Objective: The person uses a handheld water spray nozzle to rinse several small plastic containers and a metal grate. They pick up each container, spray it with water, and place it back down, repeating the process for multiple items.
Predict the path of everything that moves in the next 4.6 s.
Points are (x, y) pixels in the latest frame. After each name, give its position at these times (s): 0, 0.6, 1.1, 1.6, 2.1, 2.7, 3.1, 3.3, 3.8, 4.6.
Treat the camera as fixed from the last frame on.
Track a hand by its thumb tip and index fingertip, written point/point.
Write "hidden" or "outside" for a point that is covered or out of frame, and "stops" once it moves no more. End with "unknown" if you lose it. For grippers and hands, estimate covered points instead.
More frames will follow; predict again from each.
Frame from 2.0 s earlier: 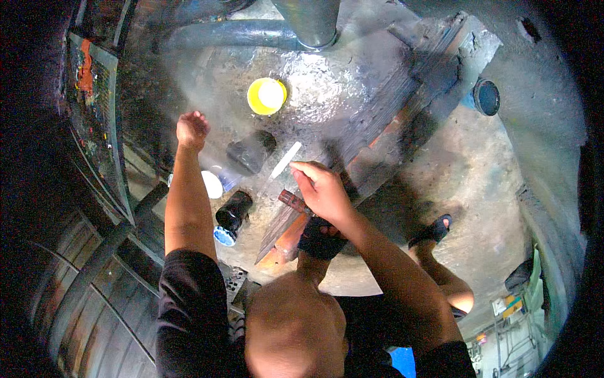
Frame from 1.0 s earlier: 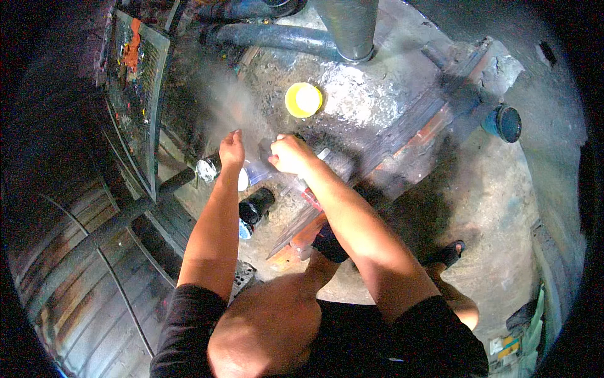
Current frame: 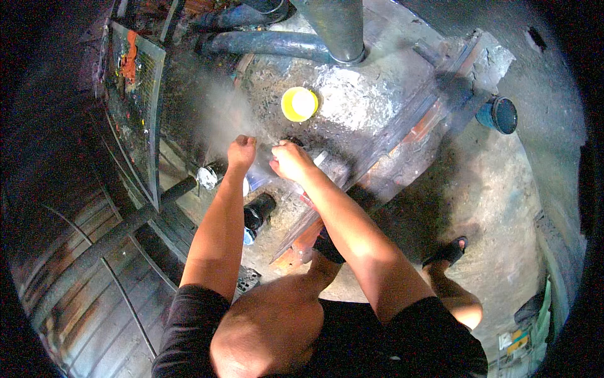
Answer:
left hand: (253, 138)/(248, 142) (247, 138)/(244, 140) (248, 140)/(242, 137) (249, 140)/(242, 135) (249, 138)/(242, 133) (250, 138)/(242, 131) stops
right hand: (273, 163)/(278, 158) (282, 157)/(281, 156) (283, 155)/(288, 154) (283, 158)/(288, 152) (284, 153)/(285, 155) (286, 168)/(286, 164) (284, 169)/(282, 167) (285, 169)/(283, 169) (291, 163)/(283, 162) (300, 173)/(295, 172)

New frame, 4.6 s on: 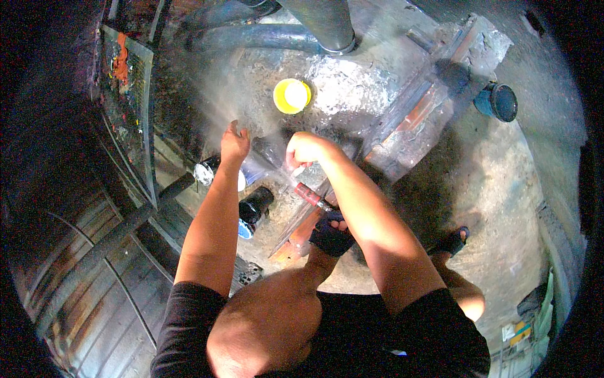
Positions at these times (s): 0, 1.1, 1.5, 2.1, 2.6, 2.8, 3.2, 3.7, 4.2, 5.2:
left hand: (244, 130)/(235, 122) (233, 137)/(226, 128) (237, 137)/(230, 130) (240, 133)/(234, 126) (238, 128)/(237, 127) (239, 126)/(238, 125) (247, 125)/(243, 125) stops
right hand: (295, 165)/(291, 164) (266, 151)/(262, 153) (270, 154)/(263, 156) (273, 153)/(267, 154) (316, 85)/(250, 118) (343, 106)/(248, 123) (266, 118)/(271, 121) (279, 154)/(286, 158) (279, 155)/(281, 162) (272, 146)/(271, 138)

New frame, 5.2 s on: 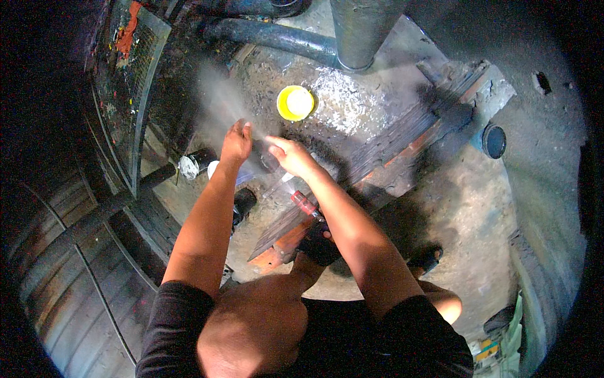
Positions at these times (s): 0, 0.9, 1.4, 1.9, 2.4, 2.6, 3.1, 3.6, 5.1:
red spray nozzle on a yellow hose: (303, 203) (303, 203) (303, 203) (303, 203) (303, 203) (303, 203) (303, 203) (303, 203) (335, 186)
left hand: (249, 123)/(242, 119) (244, 124)/(246, 122) (249, 126)/(246, 121) (253, 127)/(249, 129) (253, 127)/(250, 128) (247, 124)/(245, 123) (238, 104)/(248, 106) (231, 100)/(257, 87) (202, 96)/(207, 100)
right hand: (271, 150)/(270, 141) (267, 167)/(262, 145) (275, 156)/(280, 153) (269, 165)/(276, 164) (277, 158)/(284, 158) (290, 132)/(296, 150) (308, 124)/(302, 126) (306, 128)/(297, 121) (375, 229)/(382, 233)

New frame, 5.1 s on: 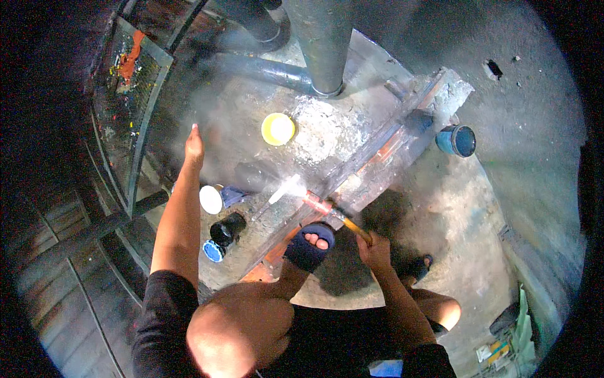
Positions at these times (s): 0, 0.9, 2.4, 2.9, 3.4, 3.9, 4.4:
red spray nozzle on a yellow hose: (318, 203) (304, 213) (319, 218) (313, 221) (312, 221) (319, 219) (322, 223)
left hand: (197, 126)/(202, 130) (177, 99)/(202, 98) (187, 114)/(169, 123) (182, 114)/(173, 114) (169, 103)/(185, 101) (164, 113)/(182, 104) (171, 106)/(175, 120)
right hand: (358, 239)/(366, 242) (352, 265)/(349, 241) (369, 259)/(366, 241) (365, 262)/(363, 242) (365, 258)/(359, 241) (366, 256)/(363, 240) (369, 259)/(366, 243)

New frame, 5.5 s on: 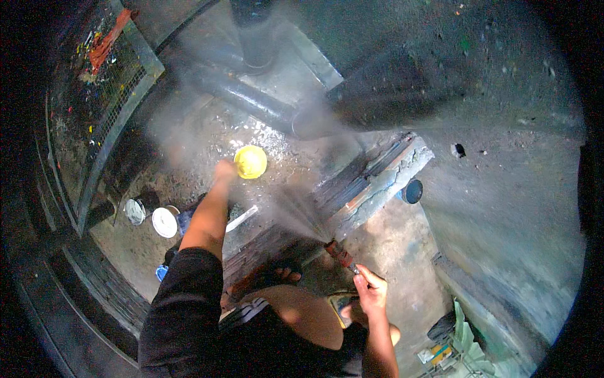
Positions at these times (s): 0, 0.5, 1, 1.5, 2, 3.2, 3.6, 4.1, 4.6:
red spray nozzle on a yellow hose: (339, 253) (297, 214) (280, 220) (281, 221) (300, 218) (392, 305) (371, 354) (352, 363) outside
yellow plastic container: (250, 162) (250, 162) (250, 162) (250, 162) (250, 162) (226, 218) (93, 327) (55, 273) (70, 166)
left hand: (231, 163)/(225, 165) (230, 179)/(236, 174) (272, 210)/(281, 210) (276, 213)/(281, 218) (242, 176)/(249, 178) (204, 223)/(205, 210) (80, 333)/(85, 309) (59, 266)/(50, 255) (81, 180)/(64, 158)
right hand: (351, 276)/(353, 264) (320, 243)/(321, 231) (302, 244)/(301, 230) (301, 245)/(300, 232) (324, 248)/(324, 234) (395, 333)/(399, 315) (374, 375)/(382, 358) outside/(369, 369) outside

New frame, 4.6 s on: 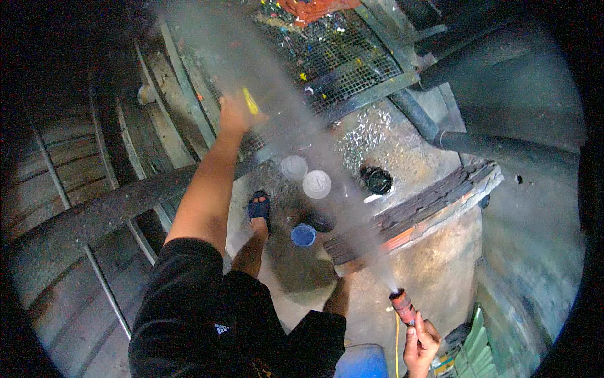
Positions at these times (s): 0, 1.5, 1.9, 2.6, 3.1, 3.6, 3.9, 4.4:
red spray nozzle on a yellow hose: (403, 306) (349, 261) (353, 262) (356, 262) (355, 265) stops
yellow plastic container: (249, 101) (235, 102) stops
left hand: (253, 120)/(230, 91) (240, 102)/(230, 90) (229, 100)/(223, 97) (233, 105)/(224, 90) (234, 104)/(226, 93) (232, 93)/(225, 88) stops
right hand: (410, 328)/(416, 311) (368, 295)/(372, 273) (371, 295)/(374, 272) (375, 293)/(377, 272) (373, 297)/(376, 276) (371, 299)/(374, 279) (370, 297)/(373, 276) (369, 299)/(371, 281)

